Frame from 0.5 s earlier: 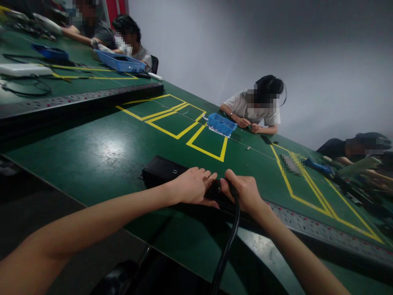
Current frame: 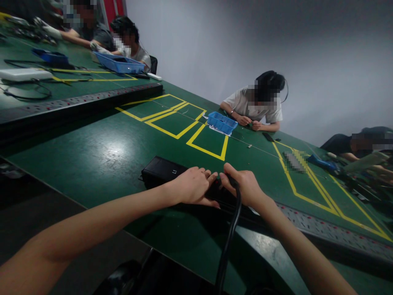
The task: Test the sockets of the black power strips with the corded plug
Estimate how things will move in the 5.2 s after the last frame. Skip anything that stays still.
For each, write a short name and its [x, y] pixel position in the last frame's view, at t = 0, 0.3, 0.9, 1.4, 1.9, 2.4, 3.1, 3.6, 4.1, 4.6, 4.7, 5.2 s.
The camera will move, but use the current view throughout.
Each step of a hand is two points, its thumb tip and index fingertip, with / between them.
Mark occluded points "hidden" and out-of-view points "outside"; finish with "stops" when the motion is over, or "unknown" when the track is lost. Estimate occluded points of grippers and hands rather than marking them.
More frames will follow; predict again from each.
black corded plug: [224, 180] [224, 181] [222, 193] stops
left hand: [221, 207]/[215, 178] [221, 207]/[217, 176] [218, 202]/[219, 175] [214, 200]/[219, 179] [213, 201]/[218, 181] [214, 201]/[213, 186] stops
right hand: [221, 175]/[224, 177] [222, 179]/[224, 179] [217, 187]/[220, 187] [217, 191]/[219, 182] [217, 192]/[218, 180] [216, 193]/[217, 180] [217, 193]/[219, 179] [217, 192]/[219, 179] [216, 194]/[219, 179] [217, 192]/[219, 179] stops

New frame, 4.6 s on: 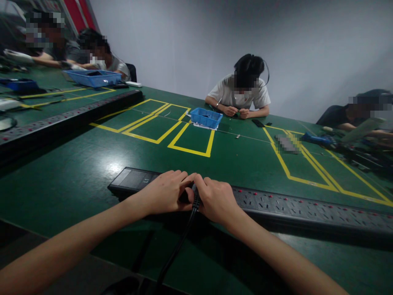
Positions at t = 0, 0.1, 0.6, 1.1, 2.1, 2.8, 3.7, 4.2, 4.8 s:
long black power strip: [255, 206] [255, 207] [255, 207] [255, 207] [255, 207] [257, 208] [260, 217] [255, 214] [257, 209]
black corded plug: [196, 194] [196, 194] [195, 194] [196, 194] [196, 194] [203, 185] [179, 176] [186, 173] [178, 178]
left hand: [192, 203]/[192, 187] [192, 203]/[192, 187] [191, 202]/[190, 188] [191, 202]/[191, 187] [191, 202]/[192, 186] [197, 208]/[191, 184] [170, 211]/[178, 186] [172, 211]/[183, 178] [173, 207]/[176, 188]
right hand: [192, 193]/[195, 179] [192, 193]/[196, 179] [192, 190]/[195, 178] [192, 192]/[196, 180] [192, 192]/[195, 179] [196, 181]/[199, 181] [173, 175]/[178, 170] [177, 167]/[181, 167] [174, 179]/[176, 173]

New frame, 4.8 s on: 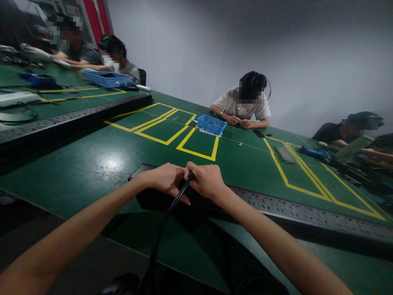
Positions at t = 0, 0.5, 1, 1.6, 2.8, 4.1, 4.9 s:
black corded plug: [191, 176] [191, 188] stops
left hand: [186, 202]/[187, 186] [184, 197]/[205, 177] [183, 197]/[205, 174] [181, 195]/[204, 175] [182, 195]/[204, 175] [182, 193]/[202, 176] [184, 192]/[195, 183]
right hand: [188, 176]/[189, 172] [189, 185]/[189, 177] stops

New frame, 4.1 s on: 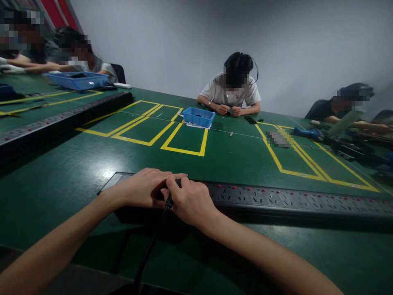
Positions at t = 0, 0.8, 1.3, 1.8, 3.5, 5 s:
black corded plug: [171, 193] [170, 193] [171, 194] [171, 194] [159, 170] [150, 188]
left hand: [164, 199]/[185, 177] [165, 198]/[179, 185] [162, 199]/[185, 178] [165, 199]/[181, 183] unknown
right hand: [166, 191]/[172, 179] [166, 191]/[172, 180] [166, 191]/[171, 180] [166, 191]/[171, 180] [146, 169]/[157, 164] [149, 187]/[155, 181]

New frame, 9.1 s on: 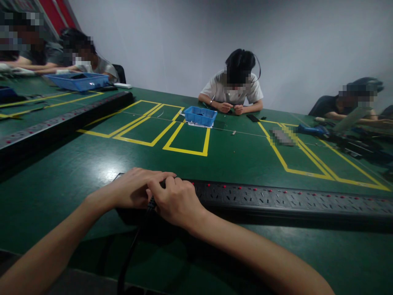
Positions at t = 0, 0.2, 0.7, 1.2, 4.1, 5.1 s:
long black power strip: [249, 202] [249, 202] [249, 203] [249, 203] [225, 210] [214, 169]
black corded plug: [154, 197] [154, 196] [154, 196] [154, 196] outside [311, 165]
left hand: [150, 194]/[177, 176] [150, 194]/[176, 176] [150, 194]/[176, 176] [150, 195]/[176, 176] [182, 217]/[183, 187] [150, 154]/[158, 147]
right hand: [153, 191]/[157, 180] [153, 192]/[157, 180] [154, 191]/[157, 180] [154, 191]/[157, 180] outside [308, 161]/[311, 159]

